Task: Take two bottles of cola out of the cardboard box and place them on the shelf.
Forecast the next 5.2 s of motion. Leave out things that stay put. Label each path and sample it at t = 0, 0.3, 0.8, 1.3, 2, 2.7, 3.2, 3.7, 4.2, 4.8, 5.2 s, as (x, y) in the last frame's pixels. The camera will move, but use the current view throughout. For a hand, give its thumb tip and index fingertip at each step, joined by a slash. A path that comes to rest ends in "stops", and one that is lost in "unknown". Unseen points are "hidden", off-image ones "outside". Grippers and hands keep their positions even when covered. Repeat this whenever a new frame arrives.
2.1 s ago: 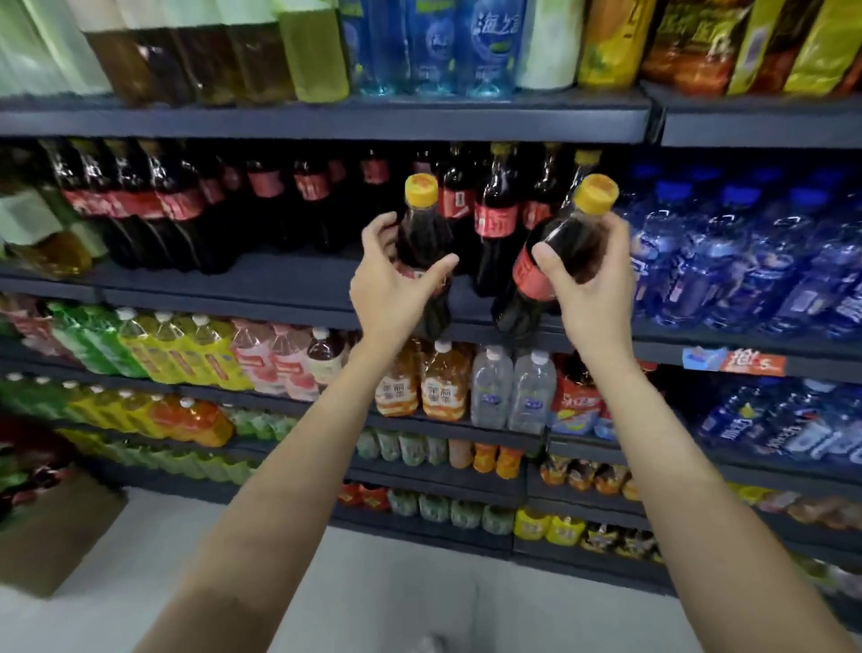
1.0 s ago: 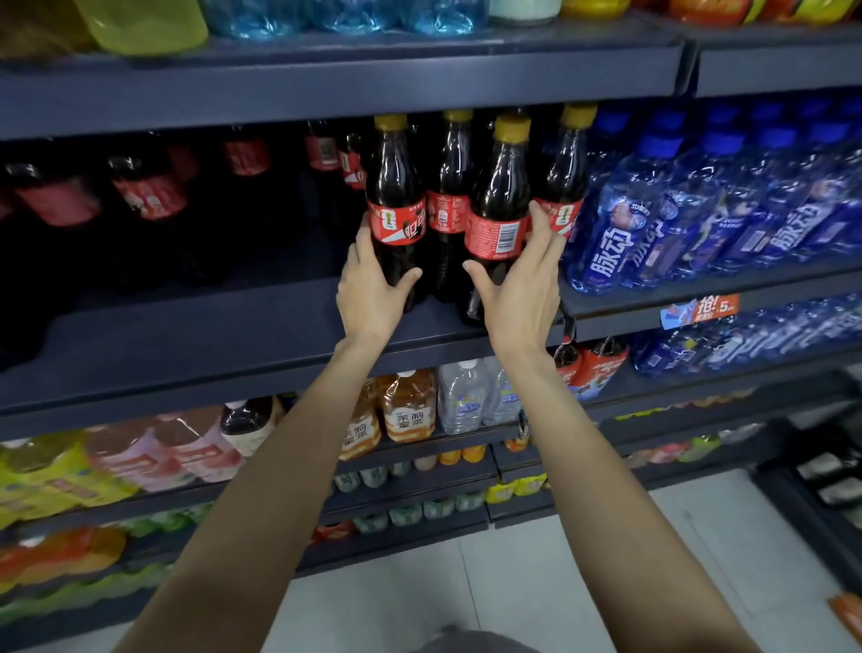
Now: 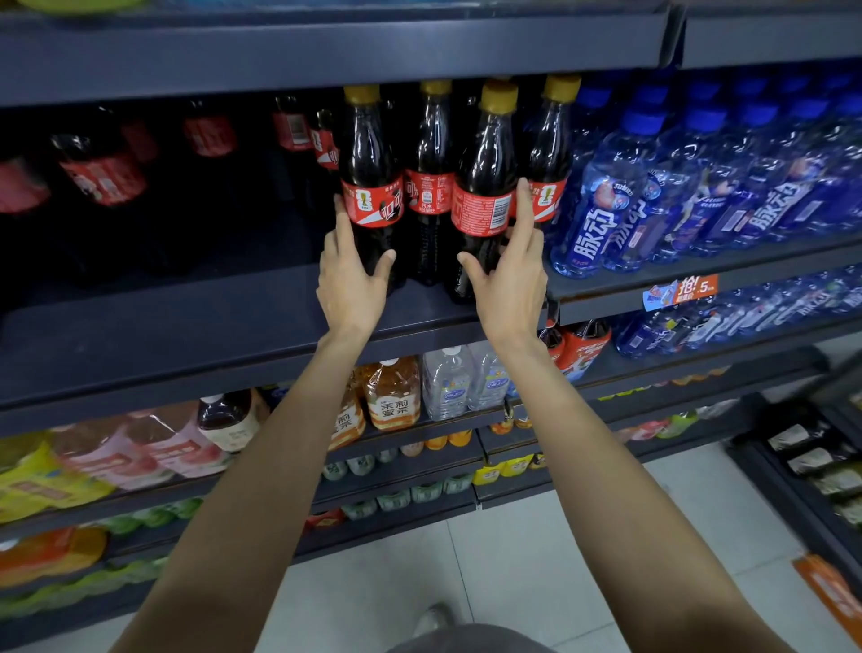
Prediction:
left hand: (389, 249)/(334, 197) (392, 251)/(337, 200) (413, 268)/(385, 232) outside outside outside outside outside unknown
right hand: (468, 252)/(530, 184) (465, 251)/(534, 182) (528, 254)/(555, 216) outside outside outside outside outside unknown

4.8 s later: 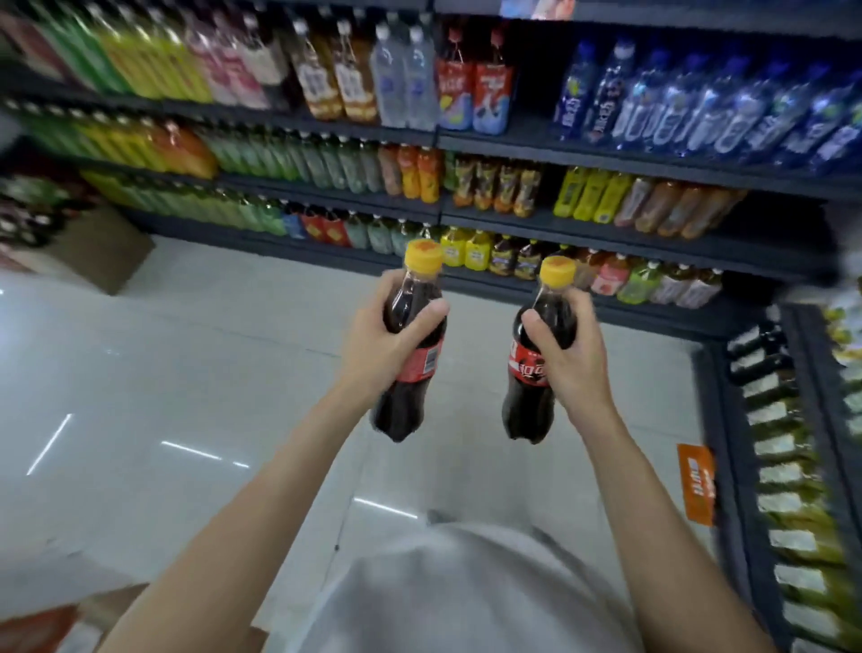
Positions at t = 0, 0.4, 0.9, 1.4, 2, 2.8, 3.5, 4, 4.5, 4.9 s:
cola bottle with yellow cap: (409, 345) (212, 76) outside outside outside outside outside hidden hidden hidden
cola bottle with yellow cap: (539, 353) (339, 103) outside outside outside outside outside stops
left hand: (443, 305)/(432, 291) (249, 68)/(235, 60) outside outside outside outside outside (331, 17)/(342, 18) (469, 328)/(476, 330) (639, 532)/(654, 538)
right hand: (524, 316)/(538, 295) (325, 73)/(344, 57) outside outside outside outside outside (363, 68)/(376, 67) (478, 412)/(495, 417) outside

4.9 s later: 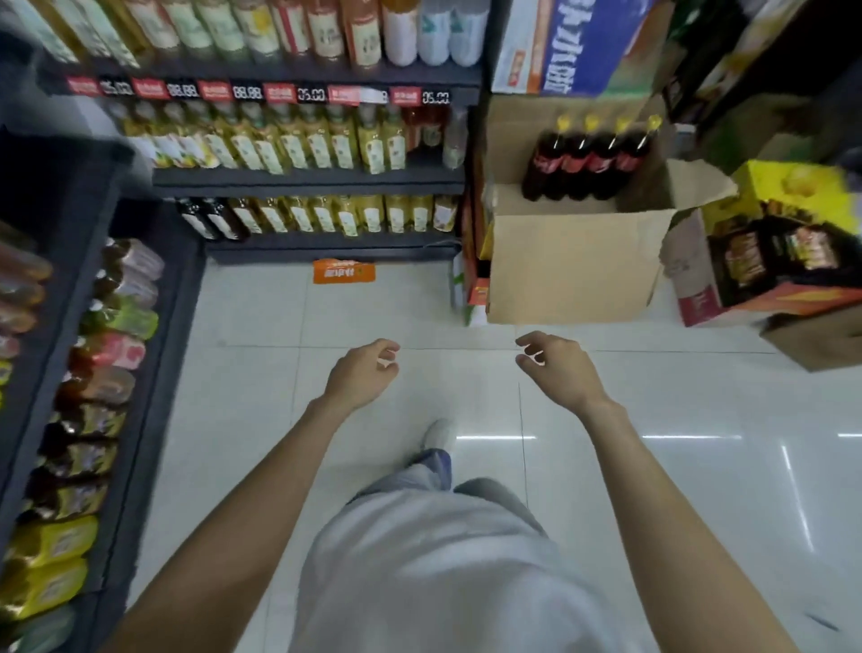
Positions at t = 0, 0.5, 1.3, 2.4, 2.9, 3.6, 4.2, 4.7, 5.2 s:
cola bottle with yellow cap: (545, 162) (545, 162) (547, 154) (152, 484) hidden hidden hidden hidden hidden
cola bottle with yellow cap: (574, 162) (574, 162) (576, 150) (232, 329) outside hidden hidden hidden hidden
left hand: (395, 364)/(398, 348) (536, 178)/(534, 169) (561, 165)/(538, 149) (206, 444)/(106, 495) unknown
right hand: (520, 355)/(518, 343) (608, 182)/(603, 172) (569, 159)/(588, 136) (209, 351)/(164, 304) outside unknown

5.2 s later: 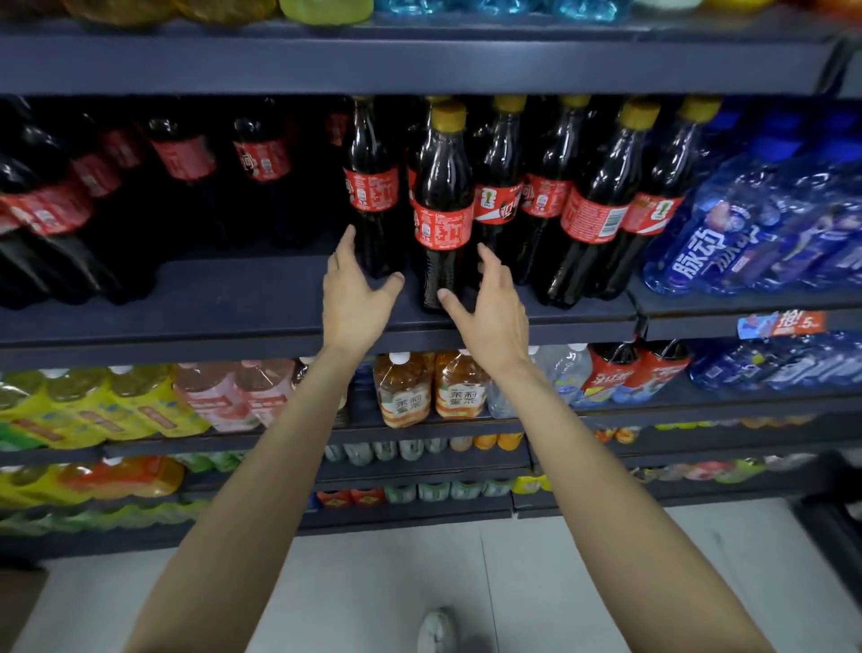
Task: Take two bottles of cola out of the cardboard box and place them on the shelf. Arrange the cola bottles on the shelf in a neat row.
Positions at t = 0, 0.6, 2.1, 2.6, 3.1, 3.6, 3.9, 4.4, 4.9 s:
left hand: (397, 271)/(349, 226) (708, 513)/(707, 492) outside unknown
right hand: (443, 287)/(485, 240) (743, 542)/(739, 529) unknown

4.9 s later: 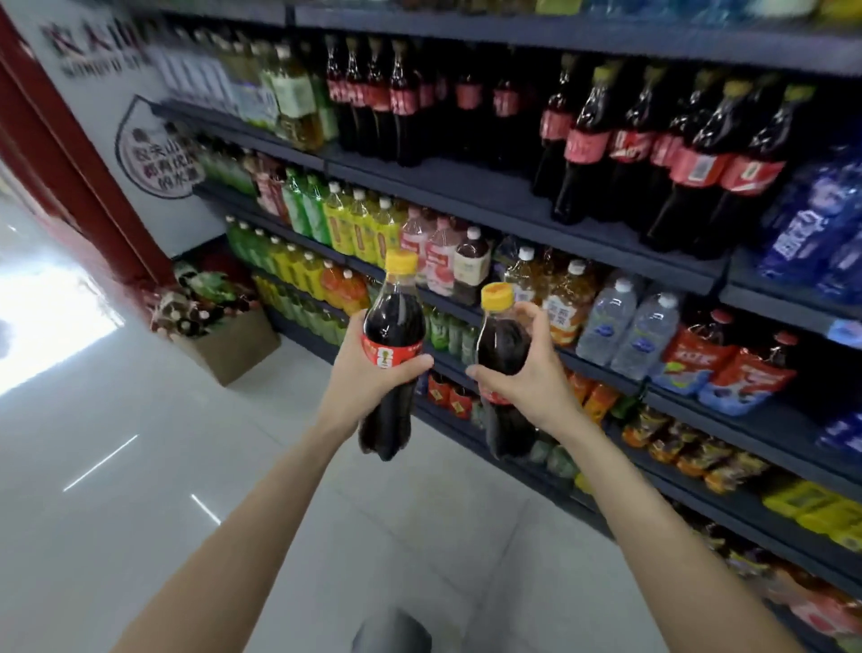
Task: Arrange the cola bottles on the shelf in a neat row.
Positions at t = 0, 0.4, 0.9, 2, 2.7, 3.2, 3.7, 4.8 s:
cola bottle with yellow cap: (391, 355) (377, 143) (475, 107) (517, 115) (524, 120) stops
cola bottle with yellow cap: (504, 372) (482, 172) (519, 129) (540, 131) stops
left hand: (438, 367)/(396, 319) (410, 167)/(388, 134) (495, 117)/(481, 102) (526, 142)/(510, 92) (522, 153)/(511, 108) (449, 138)/(445, 116) (473, 145)/(462, 100) (465, 155)/(451, 103)
right hand: (466, 369)/(506, 311) (460, 156)/(505, 129) (502, 113)/(540, 97) (522, 160)/(558, 114) (525, 178)/(545, 129) (468, 161)/(467, 143) (502, 175)/(507, 167) (468, 158)/(480, 101)

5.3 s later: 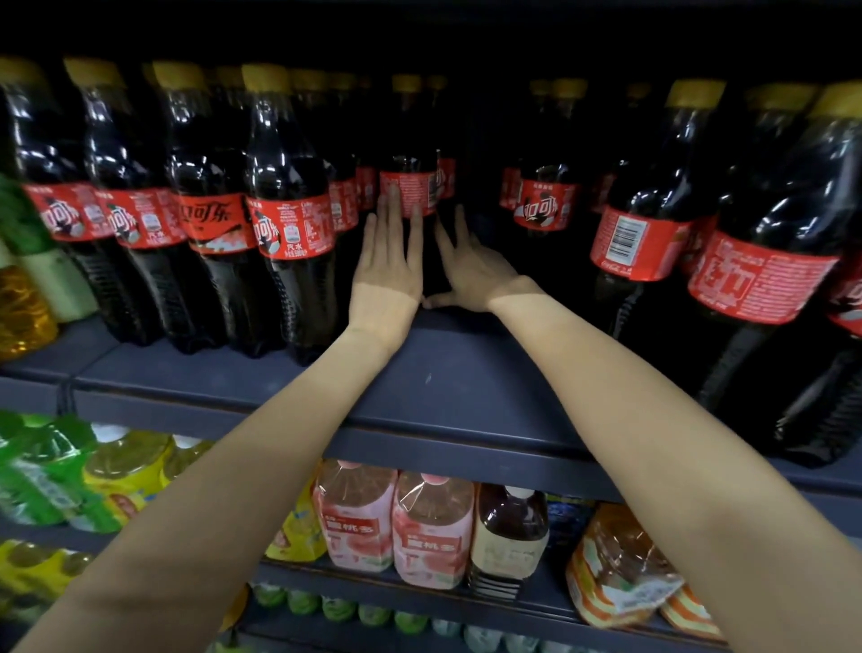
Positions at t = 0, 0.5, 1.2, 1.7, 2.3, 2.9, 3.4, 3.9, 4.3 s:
cola bottle with yellow cap: (544, 205) (544, 205) (493, 210) (398, 208) (389, 206) (387, 208) (389, 238) (371, 233) (366, 232)
cola bottle with yellow cap: (513, 187) (513, 187) (513, 187) (513, 187) (526, 187) (485, 205) hidden hidden hidden
left hand: (424, 309)/(401, 211) (407, 284)/(398, 209) (502, 278)/(454, 194) (383, 294)/(378, 214) (386, 317)/(390, 231) (402, 312)/(399, 233) (384, 280)/(336, 215) (375, 293)/(324, 212) (618, 342)/(570, 240)
right hand: (425, 304)/(434, 212) (447, 288)/(439, 211) (509, 290)/(532, 199) (404, 290)/(439, 204) (492, 244)/(497, 201) (479, 286)/(460, 238) (381, 339)/(431, 258) (391, 329)/(415, 255) (642, 364)/(659, 324)

